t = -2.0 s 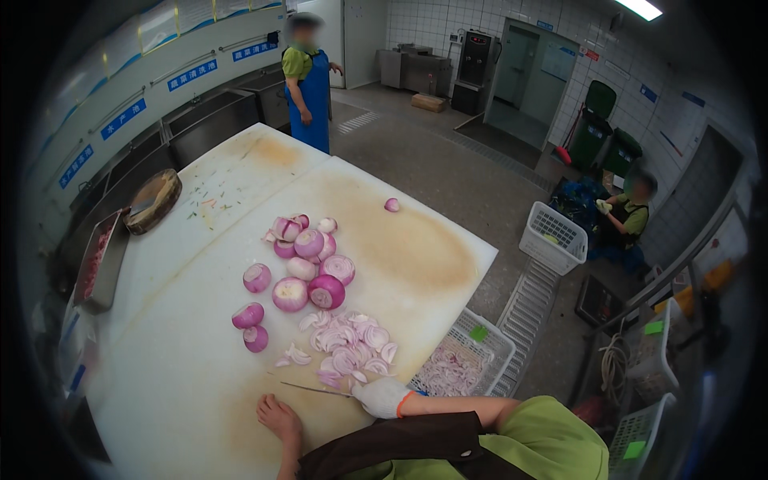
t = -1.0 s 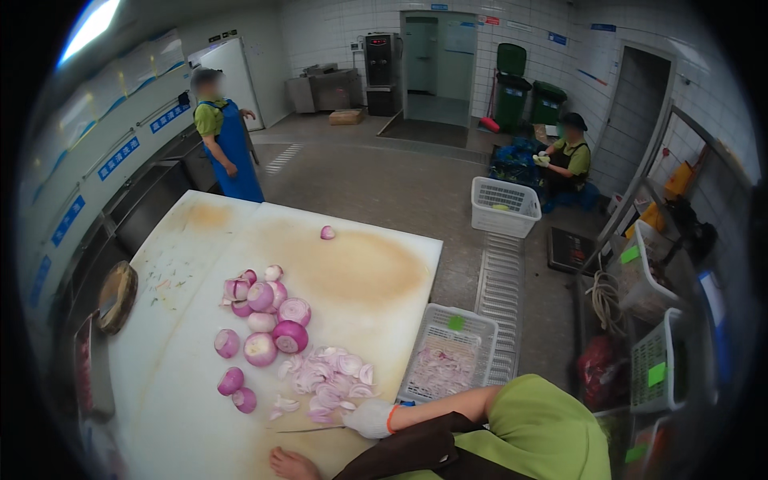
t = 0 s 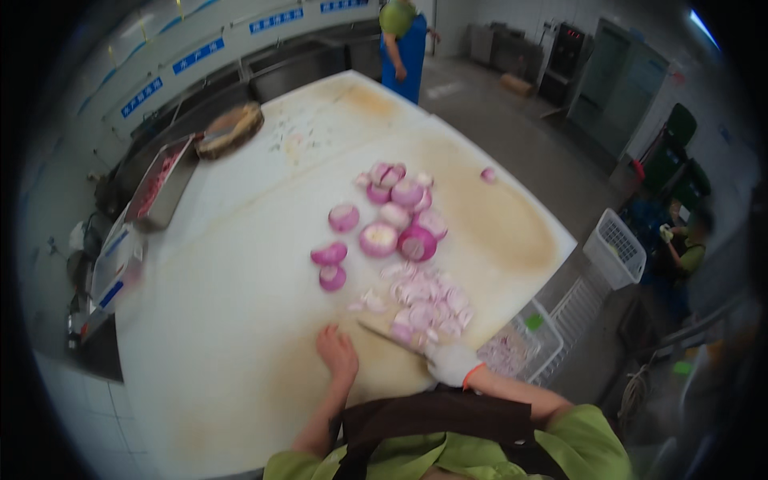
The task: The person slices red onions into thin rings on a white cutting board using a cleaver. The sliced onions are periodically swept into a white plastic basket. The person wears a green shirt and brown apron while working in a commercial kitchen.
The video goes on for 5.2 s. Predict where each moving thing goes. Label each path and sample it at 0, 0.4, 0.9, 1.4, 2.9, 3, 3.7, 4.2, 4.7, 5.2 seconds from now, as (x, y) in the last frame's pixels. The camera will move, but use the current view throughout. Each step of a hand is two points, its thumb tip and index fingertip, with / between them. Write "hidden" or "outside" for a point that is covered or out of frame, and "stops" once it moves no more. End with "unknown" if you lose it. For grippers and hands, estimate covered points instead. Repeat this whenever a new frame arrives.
steel cleaver: (392, 340) (401, 335) (444, 331) (484, 338) (576, 366) (577, 354) (473, 316) (470, 315) (467, 316) (436, 318)
pile of red onion slices: (427, 305) (431, 302) (456, 299) (498, 306) (507, 345) (508, 344) (517, 344) stops
small peeled red onion: (331, 277) (331, 277) (331, 277) (331, 277) (331, 277) (331, 277) (333, 275) (329, 274) (379, 302) (412, 320)
left hand: (344, 336)/(335, 326) (372, 292)/(370, 278) (423, 277)/(424, 270) (473, 284)/(474, 278) (518, 378)/(527, 353) (522, 370)/(528, 352) (328, 273)/(310, 260) (343, 279)/(305, 262) (393, 310)/(356, 282) (415, 337)/(403, 316)
right hand: (431, 358)/(429, 349) (429, 361)/(432, 350) (463, 356)/(470, 353) (501, 364)/(506, 363) (589, 399)/(592, 393) (582, 392)/(586, 385) (502, 350)/(501, 340) (502, 348)/(502, 342) (499, 350)/(499, 342) (478, 346)/(480, 339)

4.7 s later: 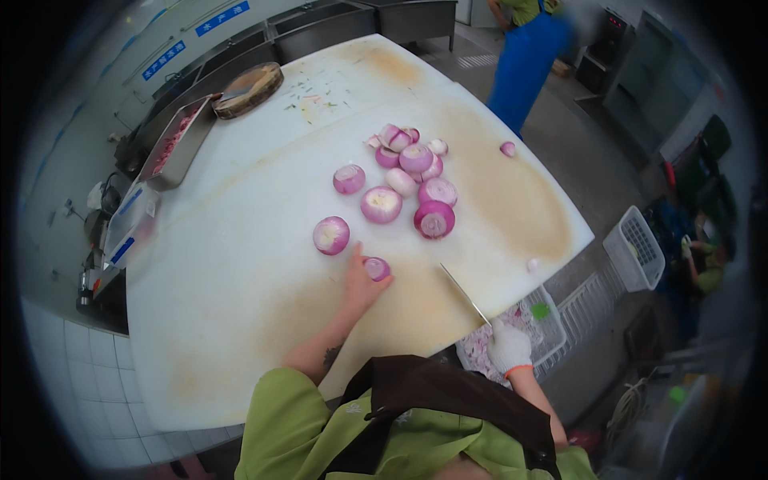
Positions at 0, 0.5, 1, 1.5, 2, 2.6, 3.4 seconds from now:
steel cleaver: (466, 295) (430, 293) (399, 282) (450, 282) (456, 280) (452, 279) (447, 278)
small peeled red onion: (376, 269) (406, 292) (411, 290) (409, 285) (410, 300) (420, 298) (420, 298)
left hand: (390, 279)/(356, 245) (408, 309)/(398, 286) (410, 309)/(400, 291) (372, 288)/(375, 264) (411, 314)/(406, 298) (398, 328)/(395, 315) (383, 328)/(382, 319)
right hand: (494, 337)/(495, 329) (469, 331)/(472, 323) (437, 313)/(440, 313) (471, 323)/(479, 324) (477, 321)/(480, 323) (473, 319)/(474, 318) (470, 317)/(472, 316)

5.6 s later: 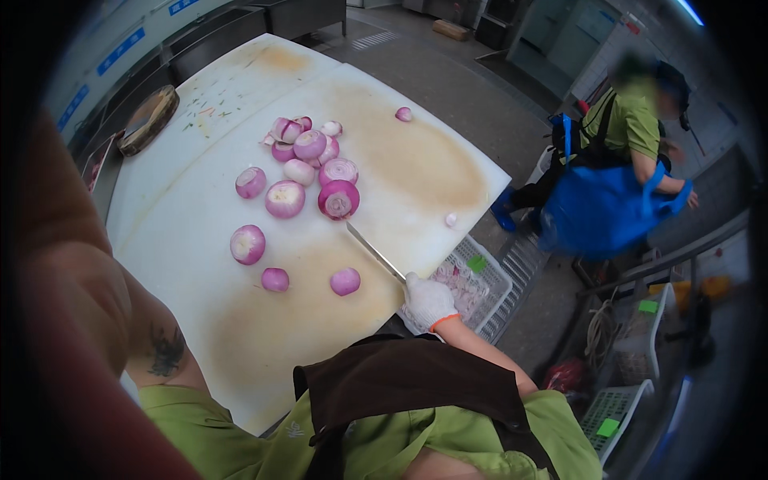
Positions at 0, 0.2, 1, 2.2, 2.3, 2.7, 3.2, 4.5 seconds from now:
steel cleaver: (376, 253) (376, 251) (379, 263) (368, 253) (368, 249) (366, 246) stops
small peeled red onion: (346, 282) (346, 282) (365, 278) (358, 277) (356, 277) (348, 272) stops
right hand: (407, 289)/(416, 287) (407, 289)/(415, 287) (411, 294)/(419, 292) (402, 287)/(402, 284) (400, 286)/(400, 282) (392, 283)/(391, 278) stops

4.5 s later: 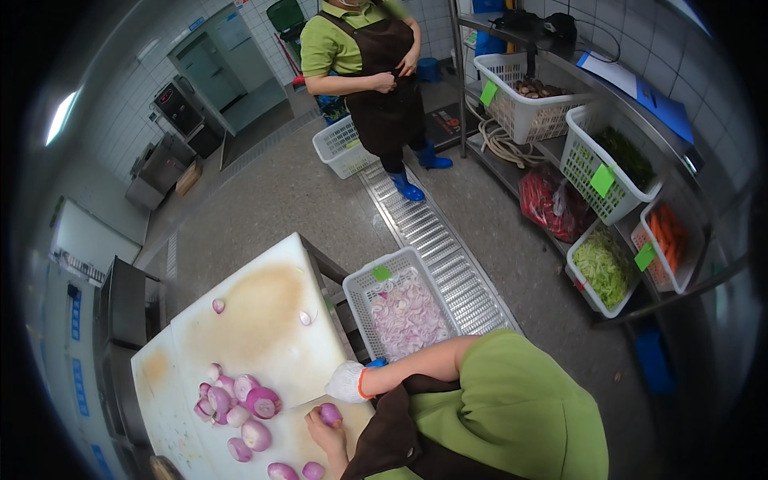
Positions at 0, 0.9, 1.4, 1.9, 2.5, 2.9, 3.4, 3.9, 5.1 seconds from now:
steel cleaver: (307, 402) (318, 405) (318, 405) (314, 413) (312, 416) (318, 414) stops
small peeled red onion: (330, 414) (336, 412) (334, 412) (334, 415) (337, 413) (337, 409) (336, 407) (333, 407) (321, 389)
left hand: (337, 422)/(320, 409) (344, 417)/(327, 408) (335, 409)/(328, 404) (335, 415)/(324, 407) (351, 417)/(333, 415) (352, 414)/(335, 413) (350, 410)/(334, 409) (347, 409)/(334, 410) (344, 407)/(340, 407)
right hand: (345, 392)/(343, 389) (354, 385)/(351, 381) (352, 389)/(350, 385) (346, 392)/(347, 389) (328, 405)/(347, 391) (342, 396)/(345, 390) stops

